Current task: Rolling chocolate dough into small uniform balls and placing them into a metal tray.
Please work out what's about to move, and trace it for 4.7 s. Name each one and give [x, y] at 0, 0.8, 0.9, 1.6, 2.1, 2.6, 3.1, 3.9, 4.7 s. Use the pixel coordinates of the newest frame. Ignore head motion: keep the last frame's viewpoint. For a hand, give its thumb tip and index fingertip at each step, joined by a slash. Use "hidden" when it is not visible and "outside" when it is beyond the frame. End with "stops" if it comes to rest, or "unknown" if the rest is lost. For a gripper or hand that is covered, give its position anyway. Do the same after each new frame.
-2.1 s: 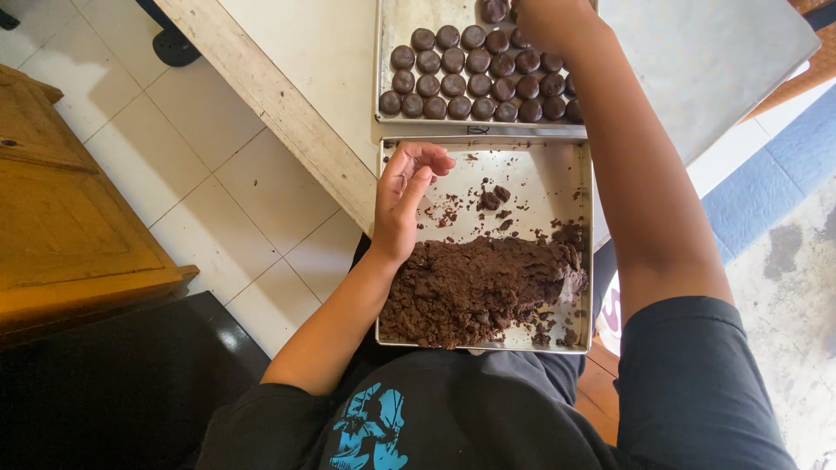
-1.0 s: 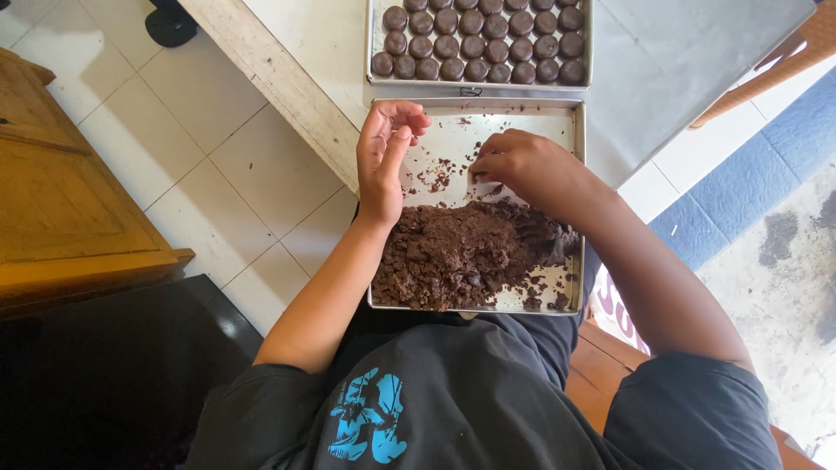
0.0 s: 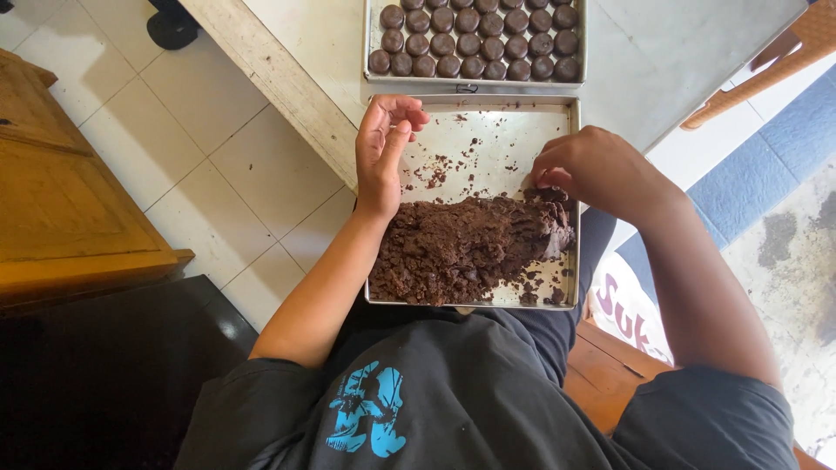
small lump of chocolate dough: [546, 195] [547, 193] [549, 195] [515, 169] [506, 163] [516, 148] [505, 150] [511, 146] [516, 133]
left hand: [407, 122]/[417, 108] [406, 124]/[416, 110] [407, 122]/[417, 110] [444, 102]/[455, 93] [433, 105]/[444, 96] [432, 107]/[442, 100] [428, 106]/[441, 101] [427, 106]/[440, 103] [435, 112]/[447, 107]
right hand: [543, 185]/[531, 185] [572, 214]/[532, 191] [573, 211]/[532, 190] [515, 184]/[503, 156] [511, 163]/[508, 165] [537, 157]/[516, 136] [505, 157]/[498, 144] [522, 143]/[514, 129] [509, 161]/[506, 123]

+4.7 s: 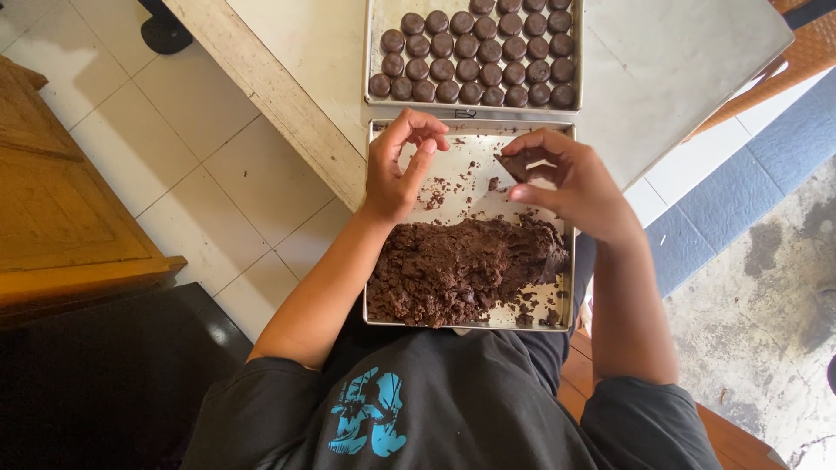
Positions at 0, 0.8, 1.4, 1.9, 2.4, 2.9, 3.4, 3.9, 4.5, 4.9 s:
small lump of chocolate dough: [515, 166] [509, 158] [530, 153] [529, 163] [509, 172] [513, 175] [501, 164] stops
left hand: [435, 141]/[447, 135] [437, 146]/[449, 139] [371, 128]/[385, 116] [187, 205]/[187, 182] [371, 216]/[401, 196] [509, 165]/[511, 132] [499, 163]/[502, 132] [491, 163]/[497, 139] [497, 173]/[501, 144] [491, 165]/[495, 138]
right hand: [507, 189]/[504, 151] [529, 158]/[502, 150] [524, 152]/[514, 139] [519, 162]/[510, 156] [505, 178]/[488, 161] [516, 164]/[505, 161] [494, 182]/[503, 146] [507, 168]/[501, 143] [497, 181]/[505, 158] [490, 179]/[497, 145]

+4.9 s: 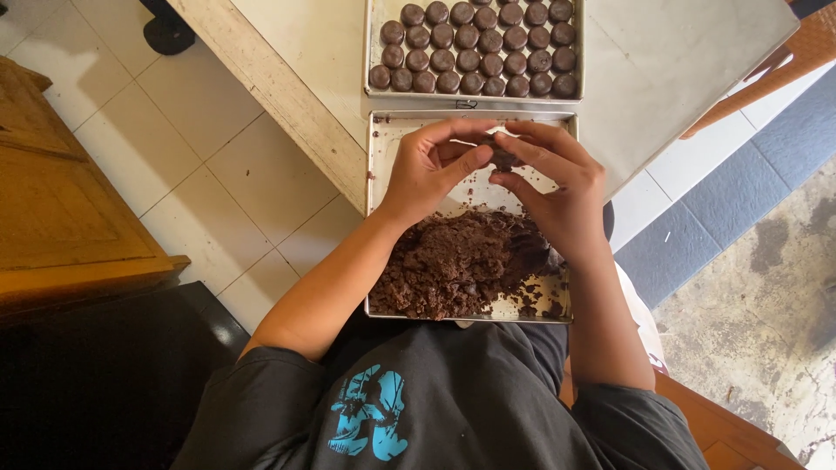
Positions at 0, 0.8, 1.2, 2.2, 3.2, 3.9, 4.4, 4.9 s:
small lump of chocolate dough: [500, 151] [513, 150] [507, 167] hidden hidden [465, 178] [495, 162] [467, 180]
left hand: [491, 155]/[495, 127] [499, 164]/[506, 140] [504, 178]/[507, 161] [497, 89]/[577, 81] [499, 127]/[566, 112] [471, 80]/[557, 87] [469, 91]/[544, 82] [475, 101]/[539, 89]
right hand: [490, 169]/[497, 133] [530, 148]/[530, 132] [511, 164]/[517, 149] [493, 189]/[479, 177] [456, 181]/[423, 93] [468, 190]/[452, 153] [498, 178]/[487, 148] [475, 190]/[469, 172]

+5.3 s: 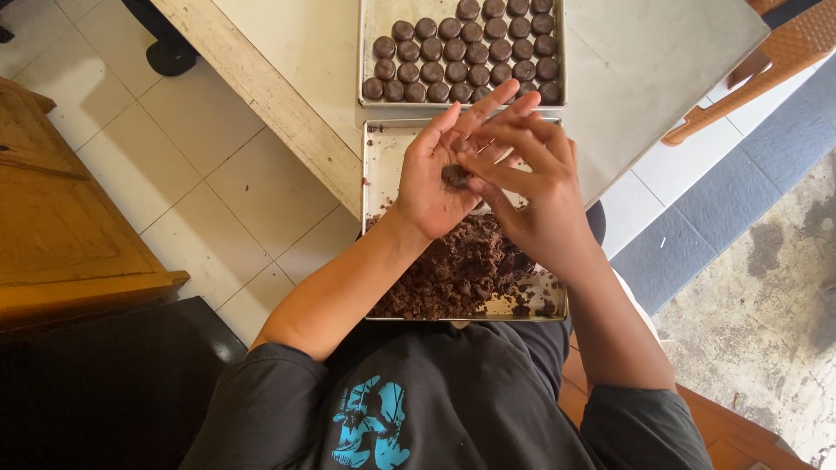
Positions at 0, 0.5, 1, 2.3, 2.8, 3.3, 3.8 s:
small lump of chocolate dough: [455, 175] [476, 200] [474, 202] [491, 152] [479, 169] [465, 189] [446, 169]
left hand: [457, 104]/[516, 88] [444, 114]/[448, 84] [450, 116]/[460, 96] [494, 158]/[499, 135] [457, 122]/[484, 102] [471, 116]/[522, 95] [438, 97]/[487, 58]
right hand: [466, 185]/[457, 163] [489, 170]/[492, 161] [474, 206]/[466, 198] [510, 146]/[511, 136] [498, 163]/[494, 152] [482, 183]/[476, 168] [488, 183]/[497, 160]

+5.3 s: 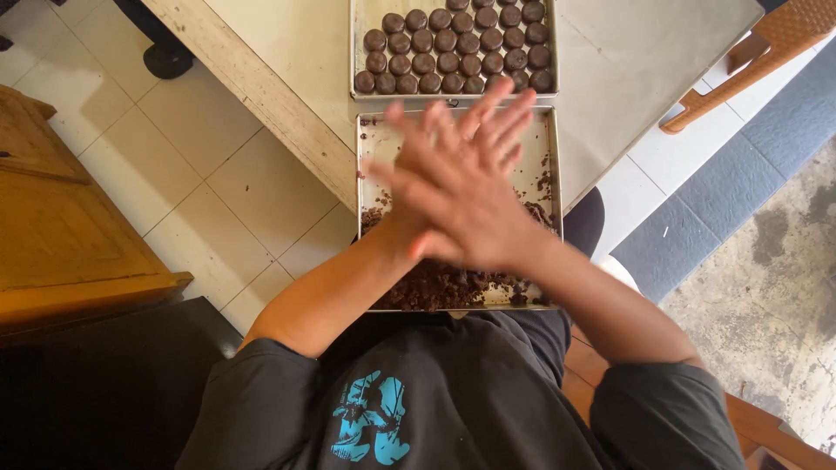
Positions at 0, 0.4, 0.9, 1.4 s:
left hand: [447, 120]/[510, 89] [446, 134]/[538, 118] [464, 113]/[541, 108] [452, 102]/[534, 95]
right hand: [442, 177]/[412, 95] [421, 206]/[400, 99] [403, 238]/[369, 132] [458, 195]/[443, 180]

